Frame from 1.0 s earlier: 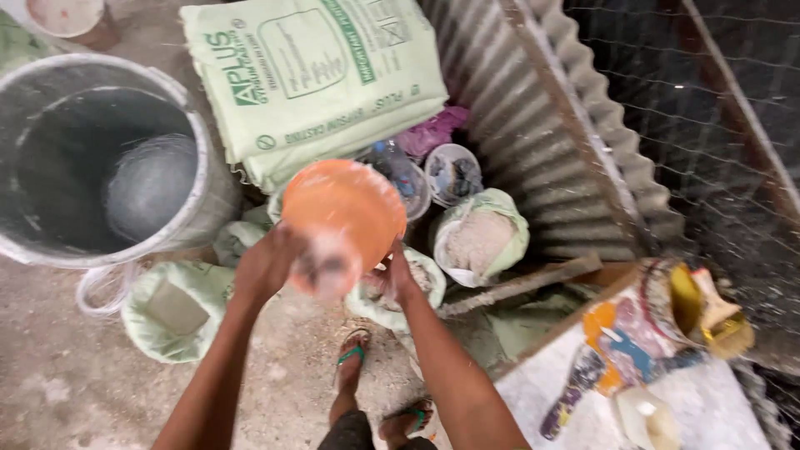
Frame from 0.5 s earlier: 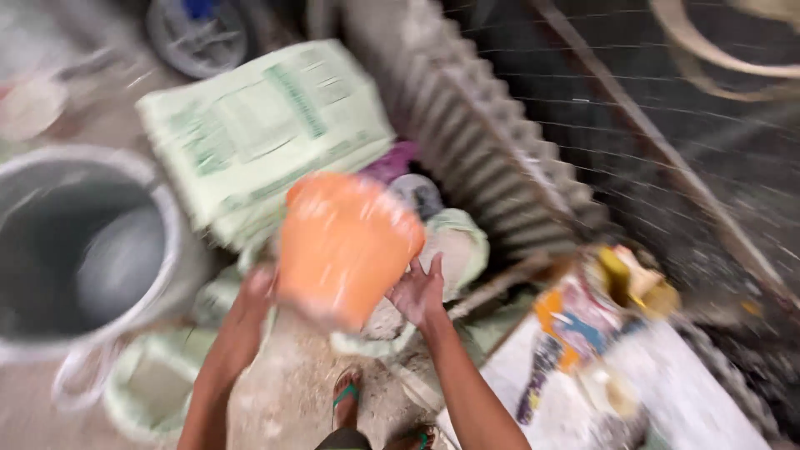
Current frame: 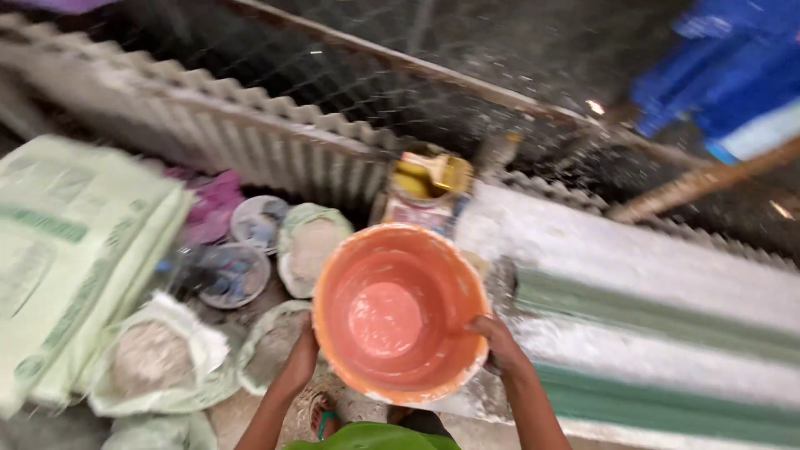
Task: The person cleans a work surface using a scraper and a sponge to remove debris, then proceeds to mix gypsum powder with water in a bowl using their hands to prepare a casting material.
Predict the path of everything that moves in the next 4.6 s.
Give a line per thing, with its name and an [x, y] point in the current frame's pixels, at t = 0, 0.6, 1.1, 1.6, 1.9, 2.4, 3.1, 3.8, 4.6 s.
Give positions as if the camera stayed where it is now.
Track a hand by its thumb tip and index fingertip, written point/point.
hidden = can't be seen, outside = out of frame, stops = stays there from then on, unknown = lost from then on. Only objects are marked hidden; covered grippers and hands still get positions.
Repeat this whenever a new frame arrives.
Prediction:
orange plastic bucket: [399, 312] [499, 332] [495, 306] [477, 305] [464, 309] [470, 317] [411, 311] [420, 322] [431, 320]
wooden-handled paintbrush: [438, 170] [438, 170] [438, 170] [425, 151] [420, 163] [430, 153] [392, 337] [381, 338] [405, 326]
purple-handled metal scraper: [407, 286] [408, 270] [429, 247] stops
left hand: [315, 317]/[334, 301] [408, 302]/[396, 296] [439, 203]/[434, 212] [438, 150]/[433, 153] [427, 163]/[425, 168] [441, 154]/[425, 148] [392, 329]/[395, 325] [387, 331]/[379, 334] [428, 330]/[423, 335]
right hand: [464, 328]/[459, 324] [564, 354]/[553, 323] [546, 296]/[517, 272] [524, 287]/[507, 271] [517, 295]/[507, 279] [530, 318]/[508, 312] [454, 354]/[460, 310] [459, 383]/[469, 330] [471, 373]/[479, 317]

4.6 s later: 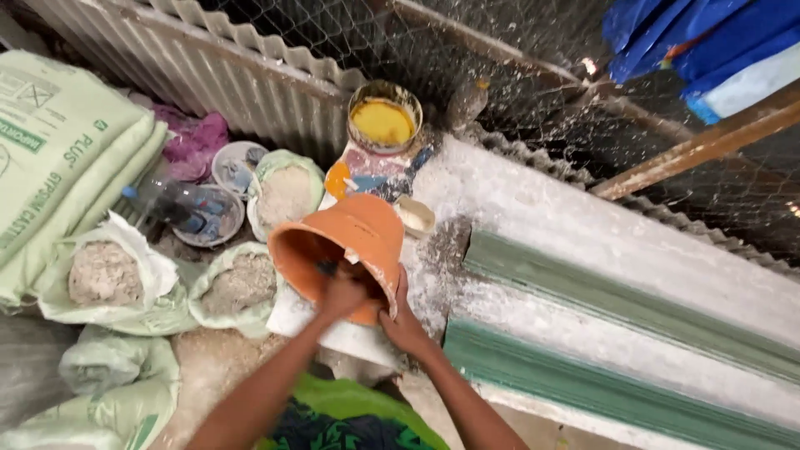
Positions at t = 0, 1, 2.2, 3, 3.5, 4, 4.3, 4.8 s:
orange plastic bucket: [344, 254] [340, 257] [322, 268] [315, 296] [303, 302] [288, 281] [283, 274] [345, 281]
wooden-handled paintbrush: [340, 269] [317, 277] [335, 301] [336, 292] [328, 299] [283, 253] [317, 302] [197, 205]
left hand: [361, 275]/[357, 280] [325, 284]/[321, 286] [365, 305]/[362, 300] [344, 308]/[349, 298] [329, 278]/[329, 283] [286, 267]/[284, 244] [339, 307]/[321, 328] [227, 199]/[220, 195]
right hand: [377, 313]/[397, 259] [384, 316]/[396, 261] [365, 292]/[385, 258] [344, 252]/[335, 237] [317, 250]/[309, 244] [299, 222]/[293, 212] [296, 215]/[290, 209] [397, 281]/[396, 274]

